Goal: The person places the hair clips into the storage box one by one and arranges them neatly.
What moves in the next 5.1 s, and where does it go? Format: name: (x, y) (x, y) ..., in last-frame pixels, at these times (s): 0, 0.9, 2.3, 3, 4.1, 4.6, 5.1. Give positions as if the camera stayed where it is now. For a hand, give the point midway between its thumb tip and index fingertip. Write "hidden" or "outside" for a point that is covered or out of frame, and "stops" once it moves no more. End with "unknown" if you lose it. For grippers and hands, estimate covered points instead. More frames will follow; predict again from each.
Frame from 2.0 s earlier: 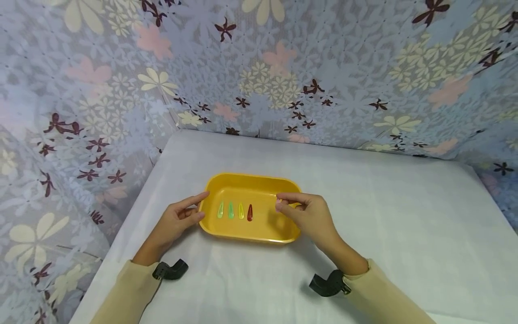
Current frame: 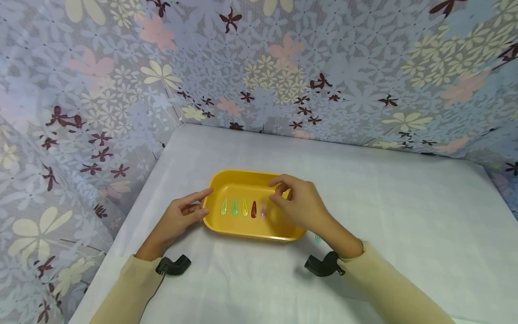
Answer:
teal blue hair clip: (318, 238) (318, 238) (320, 236) (320, 234) (326, 225) (307, 208) (273, 205)
right hand: (276, 192) (334, 218) (323, 235) (322, 233) (331, 220) (310, 202) (276, 202)

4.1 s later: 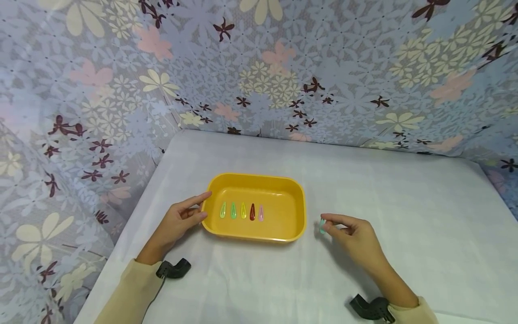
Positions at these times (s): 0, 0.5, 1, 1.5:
teal blue hair clip: (322, 225) (302, 208) (269, 207) hidden
right hand: (327, 220) (306, 203) (273, 204) (269, 210)

